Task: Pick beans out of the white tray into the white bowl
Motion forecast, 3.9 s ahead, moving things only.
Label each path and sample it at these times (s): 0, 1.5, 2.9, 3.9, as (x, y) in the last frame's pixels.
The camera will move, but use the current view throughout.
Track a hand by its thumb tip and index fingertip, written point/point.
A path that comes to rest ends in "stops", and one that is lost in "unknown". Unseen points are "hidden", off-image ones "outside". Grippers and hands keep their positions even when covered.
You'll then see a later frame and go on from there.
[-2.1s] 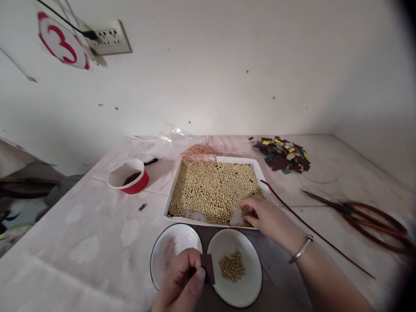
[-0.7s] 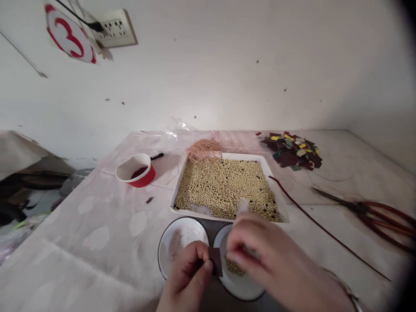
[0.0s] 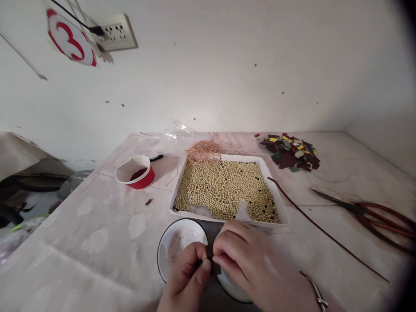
right hand: (219, 255)/(220, 262) (250, 212)/(251, 215) (216, 261)/(217, 273) (249, 219)/(248, 223)

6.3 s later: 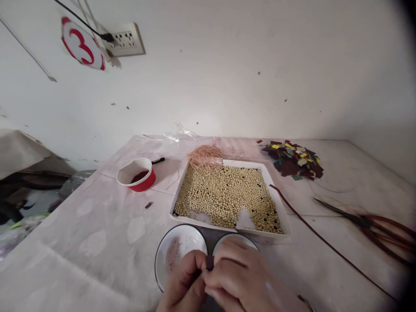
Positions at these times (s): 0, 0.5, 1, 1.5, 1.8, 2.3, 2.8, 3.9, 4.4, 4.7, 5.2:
small dark brown sandpaper square: hidden (210, 262) (211, 264) (212, 270) (212, 270) (213, 271) stops
right hand: (207, 278)/(211, 290) (211, 266)/(218, 281) (219, 269)/(220, 275) (247, 236)/(246, 243) (256, 216)/(249, 213) (254, 217)/(251, 219) (254, 216)/(252, 220) (223, 269)/(225, 285) (229, 267)/(229, 281) (247, 251)/(244, 255) (254, 219)/(254, 220)

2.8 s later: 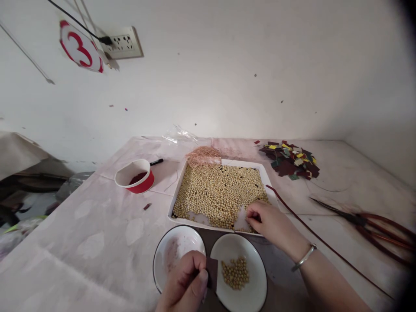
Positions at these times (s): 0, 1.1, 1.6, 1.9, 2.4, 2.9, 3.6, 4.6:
right hand: (251, 216)/(250, 220) (221, 269)/(222, 284) (227, 266)/(227, 280) (244, 251)/(242, 255) (252, 219)/(252, 220) (252, 222)/(249, 224) (252, 218)/(247, 217) (253, 218)/(251, 222)

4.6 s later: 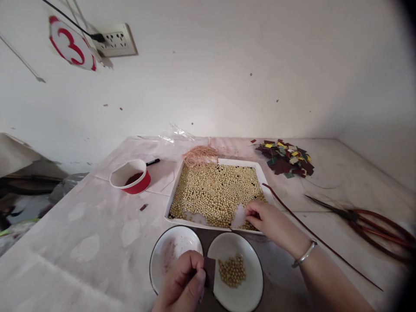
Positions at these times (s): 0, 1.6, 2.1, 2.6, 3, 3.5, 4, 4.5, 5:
right hand: (250, 216)/(248, 220) (235, 231)/(235, 233) (240, 217)/(244, 219) (241, 218)/(247, 223) (239, 216)/(245, 219) (241, 238)/(240, 246) (219, 273)/(216, 285) (216, 272)/(214, 284) (234, 258)/(233, 265)

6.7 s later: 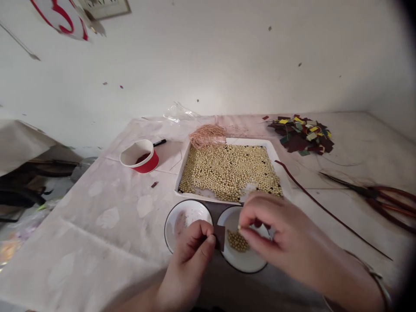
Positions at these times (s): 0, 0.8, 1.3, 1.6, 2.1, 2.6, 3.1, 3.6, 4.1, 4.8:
small dark brown sandpaper square: (219, 237) (219, 238) (229, 250) (238, 258) (247, 281) (233, 259) (235, 269) (147, 261) (161, 258) (166, 253)
left hand: (214, 235)/(213, 248) (214, 235)/(212, 248) (221, 250)/(220, 259) (228, 262)/(232, 265) (238, 283)/(243, 287) (223, 262)/(227, 268) (226, 272)/(231, 284) (142, 270)/(148, 264) (155, 267)/(154, 262) (160, 260)/(158, 259)
right hand: (247, 224)/(248, 232) (232, 229)/(232, 240) (246, 202)/(245, 207) (248, 195)/(247, 198) (249, 193)/(250, 196) (276, 204)/(273, 205) (283, 253)/(276, 252) (296, 242)/(290, 242) (320, 300)/(317, 305) outside

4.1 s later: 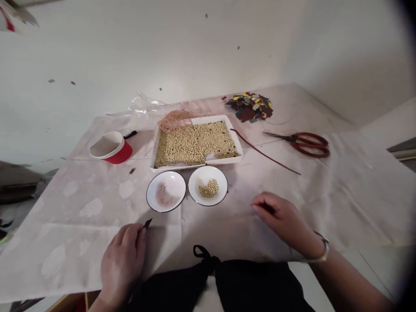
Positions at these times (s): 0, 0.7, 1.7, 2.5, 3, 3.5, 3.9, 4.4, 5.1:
small dark brown sandpaper square: (148, 224) (152, 220) (202, 177) (205, 190) (204, 191) (198, 206) (196, 203) (190, 191) (189, 189)
left hand: (143, 230)/(142, 228) (147, 225)/(146, 226) (193, 179)/(195, 178) (199, 194)/(201, 194) (199, 197)/(199, 197) (196, 215)/(202, 209) (192, 213)/(199, 209) (188, 198)/(195, 193) (188, 196)/(194, 192)
right hand: (255, 206)/(255, 210) (266, 254)/(271, 269) (212, 184)/(208, 188) (224, 171)/(219, 170) (208, 192)/(203, 193) (200, 209)/(199, 210) (202, 194)/(196, 193) (209, 155)/(209, 156) (204, 156)/(205, 153)

